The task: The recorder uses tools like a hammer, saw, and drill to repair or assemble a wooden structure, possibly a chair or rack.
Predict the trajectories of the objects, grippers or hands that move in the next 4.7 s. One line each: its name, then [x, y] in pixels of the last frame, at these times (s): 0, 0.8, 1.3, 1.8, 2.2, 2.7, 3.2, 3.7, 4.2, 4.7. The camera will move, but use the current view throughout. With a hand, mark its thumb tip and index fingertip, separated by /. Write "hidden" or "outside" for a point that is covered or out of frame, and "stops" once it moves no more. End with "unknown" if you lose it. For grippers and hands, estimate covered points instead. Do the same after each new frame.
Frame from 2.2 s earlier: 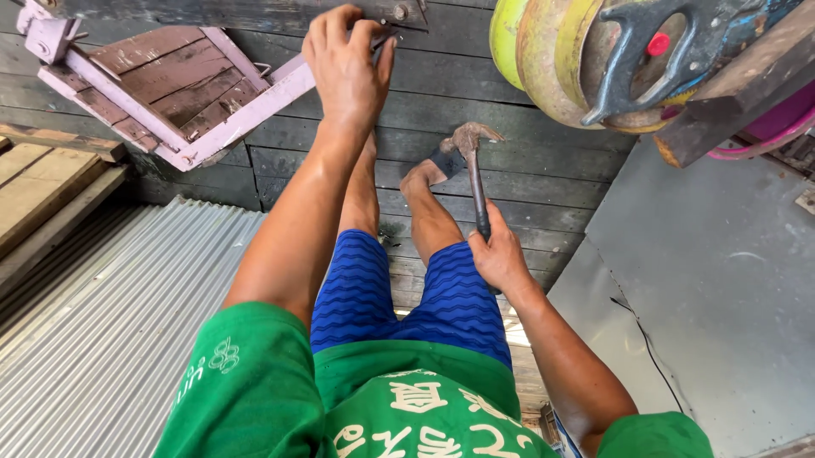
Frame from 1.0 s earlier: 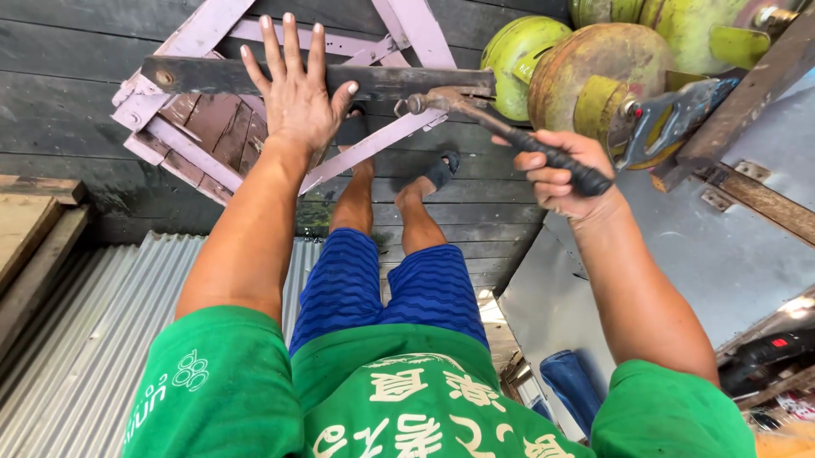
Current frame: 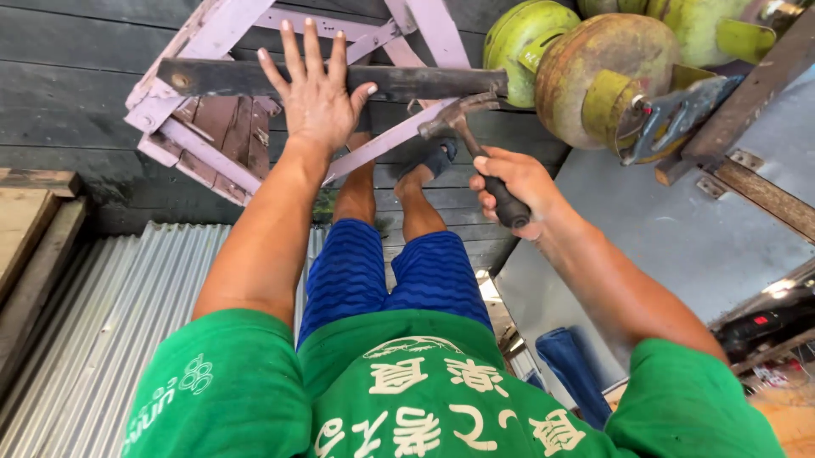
claw hammer: [478, 155] [478, 223] [477, 251] [488, 262] [510, 276] [523, 279] [563, 298] [552, 289] [542, 303] [538, 297]
pink wooden frame with dark brace: [280, 89] [318, 88] [391, 75] [416, 81] [391, 103] [387, 183] stops
left hand: [373, 83]/[337, 31] [375, 83]/[343, 26] [492, 109]/[500, 46] [491, 87]/[493, 48] [455, 103]/[451, 32] [463, 276]/[457, 264] [494, 329]/[488, 313] outside outside outside
right hand: [480, 162]/[470, 154] [483, 257]/[481, 214] [473, 280]/[478, 242] [485, 290]/[487, 255] [504, 305]/[509, 267] [517, 309]/[523, 269] [555, 323]/[565, 286] [547, 320]/[555, 288] [539, 335]/[547, 301] [535, 330]/[542, 293]

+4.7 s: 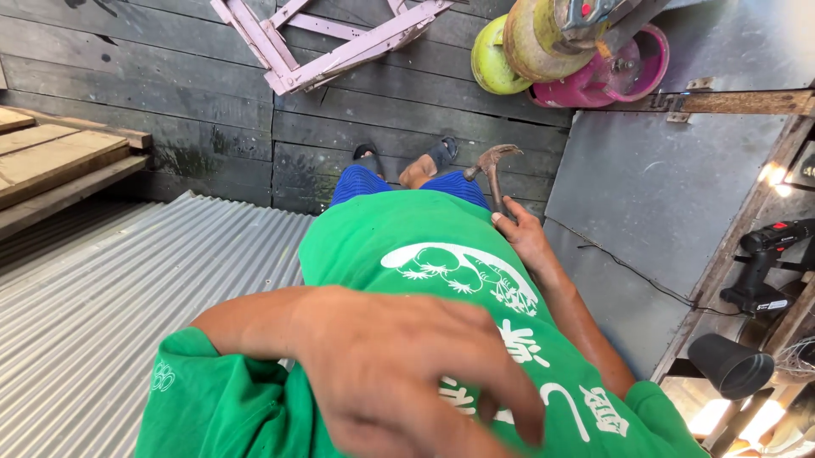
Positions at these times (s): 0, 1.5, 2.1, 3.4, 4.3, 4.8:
claw hammer: [495, 188] [520, 222] [586, 195] [726, 265] [714, 262] [714, 254]
left hand: [438, 453]/outside [521, 230]/[544, 207] [624, 199]/[635, 187] outside outside outside
right hand: [494, 217]/[504, 198] [507, 246]/[519, 233] [567, 223]/[579, 208] [716, 278]/[703, 269] [705, 271]/[687, 267] [706, 265]/[688, 259]

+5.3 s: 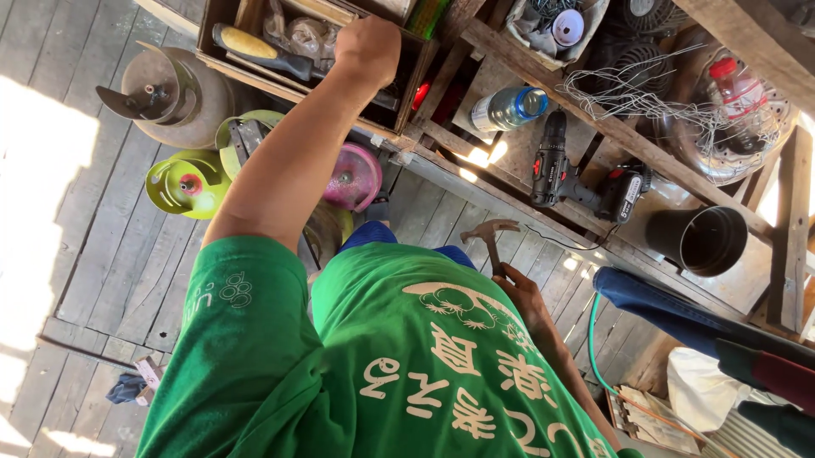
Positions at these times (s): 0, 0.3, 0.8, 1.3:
claw hammer: [493, 252] [484, 248] [452, 297] [382, 354]
rusty nail: hidden hidden [233, 212] outside
left hand: [375, 64]/[379, 55] [336, 53]/[330, 47] [224, 232]/[242, 235] outside
right hand: [496, 276]/[489, 277] [488, 276]/[483, 275] [461, 328]/[461, 316] [403, 385]/[398, 352]

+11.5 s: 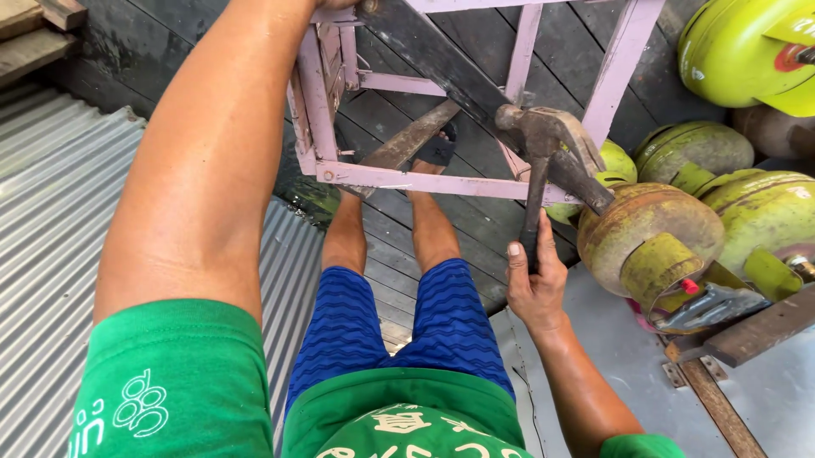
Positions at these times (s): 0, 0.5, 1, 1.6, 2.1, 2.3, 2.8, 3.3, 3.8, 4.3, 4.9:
claw hammer: [536, 184] [529, 191] [511, 222] [481, 309] [538, 360] [563, 388] outside outside [650, 455] hidden hidden
black cordless drill: hidden hidden hidden hidden hidden hidden outside outside outside outside [587, 354]
pink wooden frame with dark brace: hidden [453, 94] [467, 93] [485, 93] [612, 52] [612, 52] [612, 52] [612, 52] [612, 52] [612, 52] [495, 149]
right hand: [512, 245]/[542, 209] [508, 246]/[535, 212] [487, 272]/[514, 245] [452, 333]/[469, 323] [498, 381]/[512, 364] [520, 407]/[538, 397] outside outside outside outside [569, 370]/[574, 359]

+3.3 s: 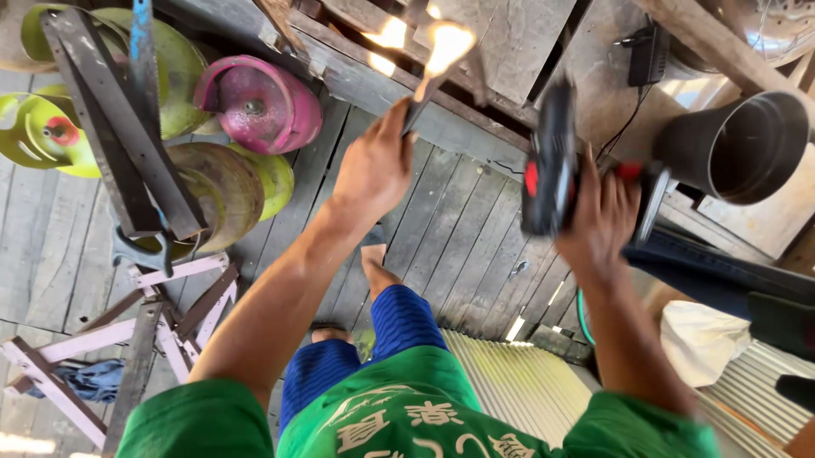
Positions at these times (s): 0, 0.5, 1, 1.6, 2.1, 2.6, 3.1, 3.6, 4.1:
claw hammer: [427, 89] [397, 99] hidden hidden hidden hidden hidden hidden hidden
black cordless drill: [567, 172] [514, 260] [385, 314] [243, 342] [235, 320] [231, 319] [230, 323] [219, 326] [197, 338]
pink wooden frame with dark brace: [127, 350] [127, 350] [127, 350] [203, 408] [200, 413] [195, 397] [192, 412] [207, 427] [230, 433]
left hand: [412, 136]/[405, 97] [465, 75]/[464, 60] [302, 302]/[302, 292] [212, 334]/[186, 320] [230, 313]/[230, 301] [228, 313]/[230, 311] [220, 311]/[226, 304] [204, 349]/[183, 342] [214, 381]/[192, 381]
right hand: [567, 183]/[590, 152] [499, 281]/[521, 255] [379, 329]/[373, 309] [251, 364]/[250, 354] [240, 342]/[241, 333] [236, 341]/[232, 325] [237, 345]/[232, 331] [225, 347]/[229, 336] [208, 356]/[210, 344]

